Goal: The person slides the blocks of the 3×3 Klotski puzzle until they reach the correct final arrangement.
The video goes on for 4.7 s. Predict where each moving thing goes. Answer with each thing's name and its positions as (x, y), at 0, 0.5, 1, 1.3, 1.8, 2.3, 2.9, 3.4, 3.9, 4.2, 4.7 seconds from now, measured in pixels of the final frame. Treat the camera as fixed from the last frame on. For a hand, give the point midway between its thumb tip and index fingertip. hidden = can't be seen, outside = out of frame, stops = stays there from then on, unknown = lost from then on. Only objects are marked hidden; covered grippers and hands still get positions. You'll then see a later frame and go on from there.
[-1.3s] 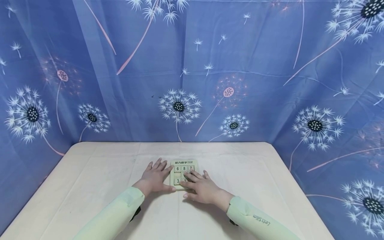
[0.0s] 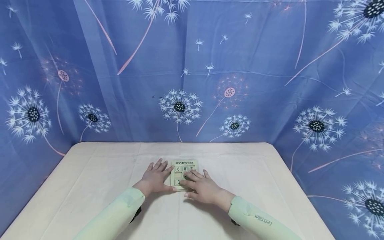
right hand: (184, 188) (183, 179) (183, 176) (183, 175) unknown

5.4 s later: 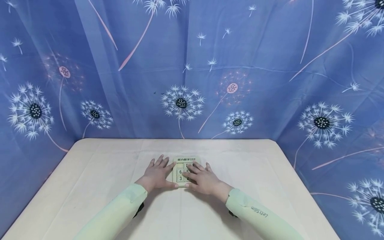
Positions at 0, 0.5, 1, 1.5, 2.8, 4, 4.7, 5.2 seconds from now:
right hand: (186, 179) (187, 177) (190, 172) stops

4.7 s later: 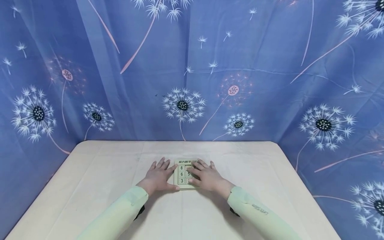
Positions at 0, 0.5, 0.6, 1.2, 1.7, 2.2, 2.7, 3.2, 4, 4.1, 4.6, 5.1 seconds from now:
right hand: (190, 174) (197, 172) stops

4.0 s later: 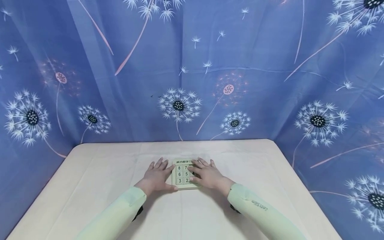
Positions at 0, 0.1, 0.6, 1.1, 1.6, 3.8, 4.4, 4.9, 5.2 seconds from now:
right hand: (190, 173) (190, 172) (196, 173) (198, 175) (199, 177) unknown

